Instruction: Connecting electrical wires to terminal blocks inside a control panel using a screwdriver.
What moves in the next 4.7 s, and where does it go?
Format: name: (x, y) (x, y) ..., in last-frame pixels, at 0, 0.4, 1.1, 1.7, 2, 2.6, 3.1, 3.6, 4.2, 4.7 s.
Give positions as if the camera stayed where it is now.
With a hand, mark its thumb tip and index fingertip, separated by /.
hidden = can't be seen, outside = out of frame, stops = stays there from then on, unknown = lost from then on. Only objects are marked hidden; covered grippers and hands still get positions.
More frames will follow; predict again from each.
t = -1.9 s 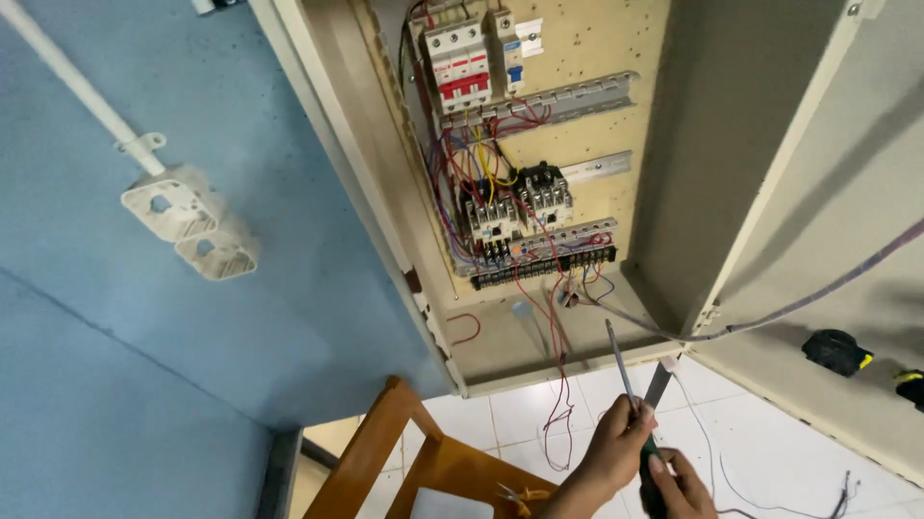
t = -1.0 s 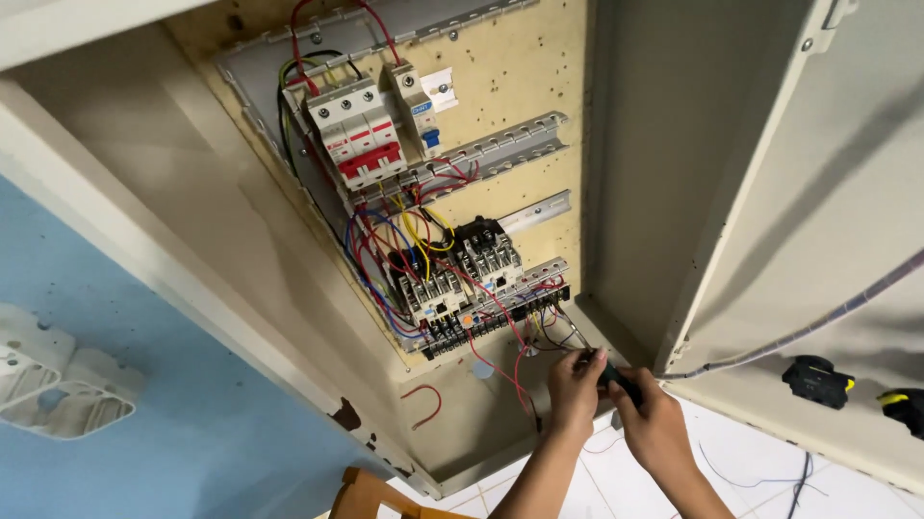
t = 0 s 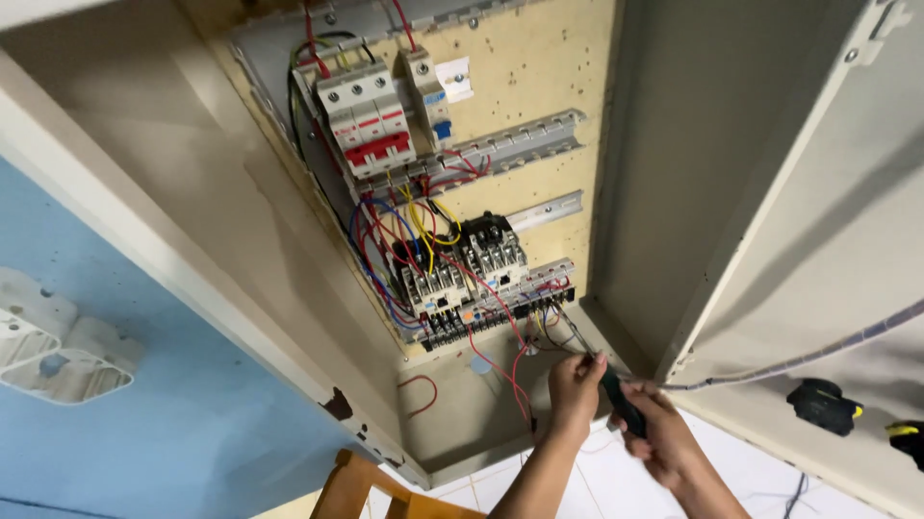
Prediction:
left hand: (604, 353)/(591, 382) (606, 353)/(604, 375) (605, 355)/(605, 363) (599, 364)/(606, 369) (601, 362)/(604, 372) (601, 364)/(600, 380) (602, 364)/(605, 374) (602, 363)/(599, 383) (601, 362)/(601, 375) (602, 365)/(600, 363)
right hand: (628, 386)/(625, 392) (607, 407)/(611, 378) (611, 415)/(622, 386) (606, 412)/(615, 388) (605, 408)/(615, 388) (607, 407)/(613, 397) (616, 402)/(618, 398) (616, 401)/(620, 398) (602, 402)/(617, 401) (595, 415)/(599, 381)

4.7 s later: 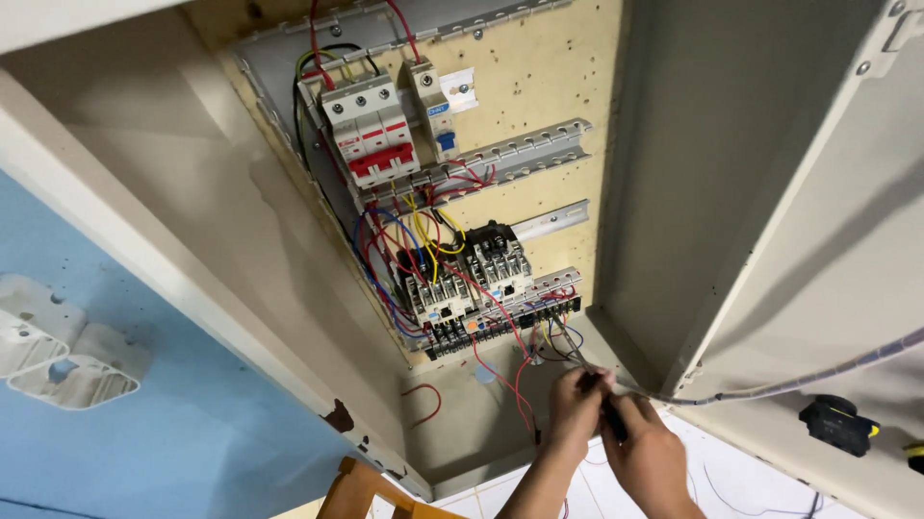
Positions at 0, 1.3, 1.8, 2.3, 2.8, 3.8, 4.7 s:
left hand: (612, 377)/(609, 375) (585, 374)/(594, 378) (598, 375)/(598, 394) (580, 380)/(594, 381) (574, 377)/(590, 377) (591, 372)/(589, 393) (583, 378)/(588, 393)
right hand: (605, 428)/(609, 394) (622, 406)/(614, 425) (605, 419)/(623, 407) (612, 420)/(615, 422) (605, 417)/(611, 420) (594, 430)/(609, 412) (623, 409)/(607, 424)

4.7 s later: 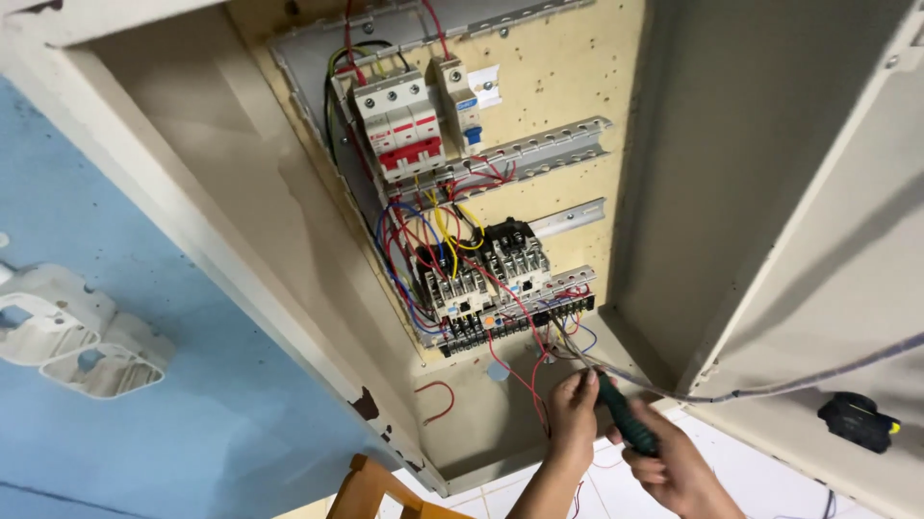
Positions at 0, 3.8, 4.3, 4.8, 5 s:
green-handled screwdriver: (603, 385) hidden hidden (539, 498) (518, 489)
right hand: (632, 404)/(616, 419) (612, 303)/(590, 312) (548, 321)/(546, 305) (562, 407)/(550, 363) (577, 493)/(569, 464)

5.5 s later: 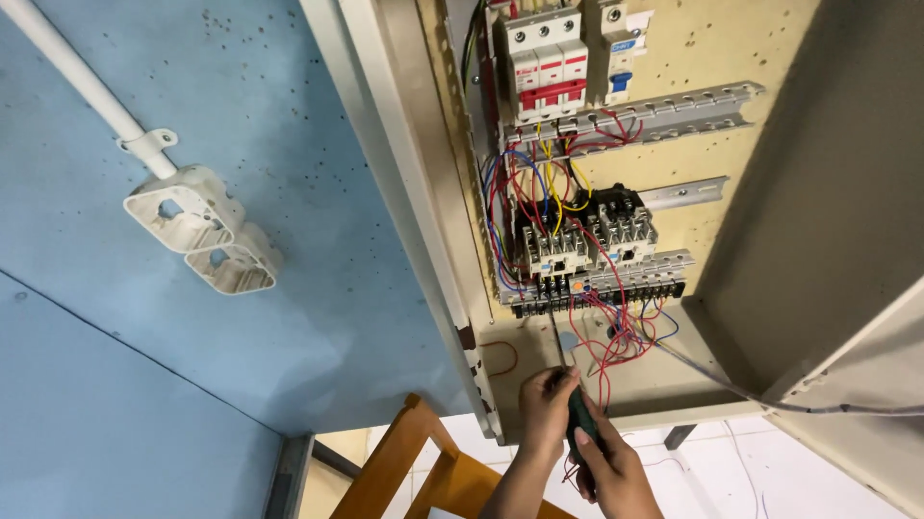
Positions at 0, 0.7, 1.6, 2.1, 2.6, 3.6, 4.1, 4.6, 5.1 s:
green-handled screwdriver: (573, 396) (575, 392) (571, 390) (568, 395) (557, 386) (595, 428) (723, 300) (711, 216) (707, 201)
left hand: (577, 370)/(576, 388) (579, 370)/(579, 387) (581, 370)/(580, 383) (574, 368)/(580, 376) (554, 360)/(573, 365) (601, 413)/(601, 395) (721, 309)/(712, 291) (699, 206)/(706, 201) (684, 196)/(703, 186)
right hand: (581, 434)/(583, 395) (586, 432)/(586, 394) (581, 419)/(579, 431) (569, 426)/(577, 418) (588, 409)/(563, 428) (599, 476)/(623, 435) (738, 388)/(763, 345) (724, 283)/(748, 242) (739, 265)/(785, 247)

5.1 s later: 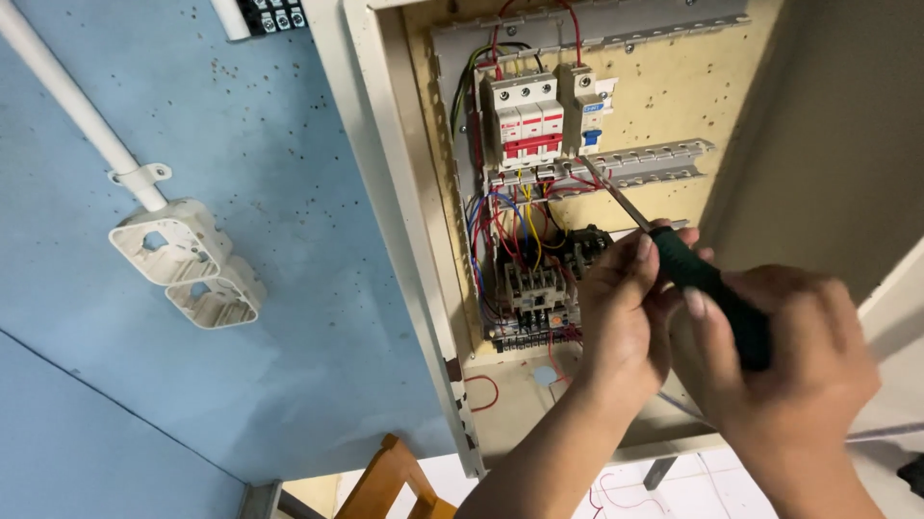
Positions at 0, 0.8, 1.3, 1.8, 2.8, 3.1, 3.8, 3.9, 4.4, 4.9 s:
green-handled screwdriver: (666, 245) (647, 250) (661, 240) (665, 243) (607, 256) (601, 262) (600, 247) (600, 245) (614, 261) (615, 254)
left hand: (646, 241)/(662, 231) (651, 231)/(671, 217) (644, 236)/(677, 222) (650, 251)/(680, 222) (579, 247)/(620, 237) (580, 257)/(613, 244) (573, 239)/(619, 239) (577, 245)/(610, 228) (596, 255)/(628, 235) (596, 252)/(619, 234)
right hand: (696, 303)/(734, 287) (666, 333)/(706, 285) (687, 322)/(700, 287) (701, 317)/(721, 287) (619, 333)/(634, 299) (625, 348)/(621, 325) (627, 352)/(608, 313) (616, 359)/(609, 313) (650, 341)/(632, 309) (633, 338)/(624, 301)

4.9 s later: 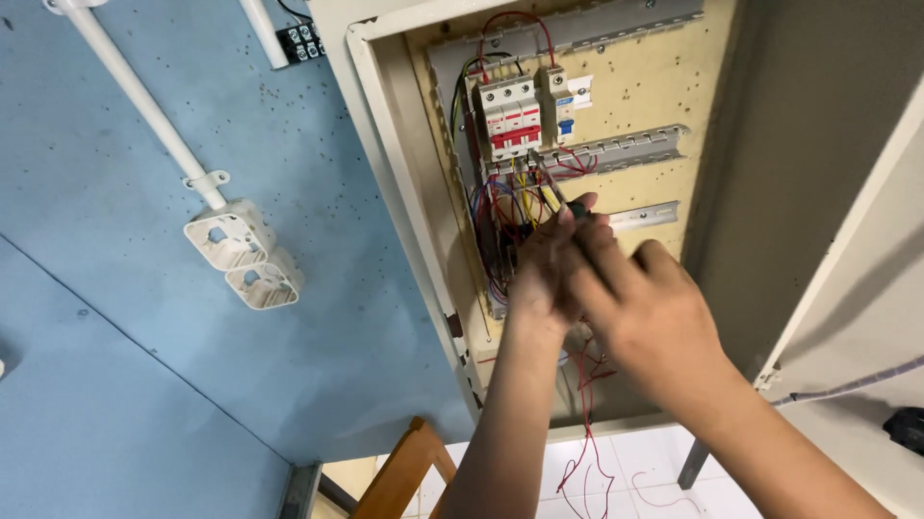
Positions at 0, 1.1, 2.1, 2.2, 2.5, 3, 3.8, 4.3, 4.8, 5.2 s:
green-handled screwdriver: (576, 213) (547, 213) (535, 212) (541, 210) (547, 227) (567, 227) (531, 221) (527, 218) (525, 214) (522, 204)
left hand: (567, 216)/(588, 201) (531, 218)/(557, 205) (522, 224)/(556, 211) (527, 222)/(558, 200) (531, 225)/(564, 209) (555, 242)/(582, 213) (517, 221)/(549, 214) (511, 231)/(545, 212) (488, 265)/(479, 206) (525, 293)/(518, 204)
right hand: (585, 276)/(575, 246) (533, 269)/(555, 248) (546, 303)/(530, 265) (519, 308)/(563, 244) (536, 303)/(552, 254) (561, 294)/(578, 269) (534, 299)/(527, 267) (512, 287)/(530, 274) (519, 288)/(516, 266) (600, 268)/(584, 137)

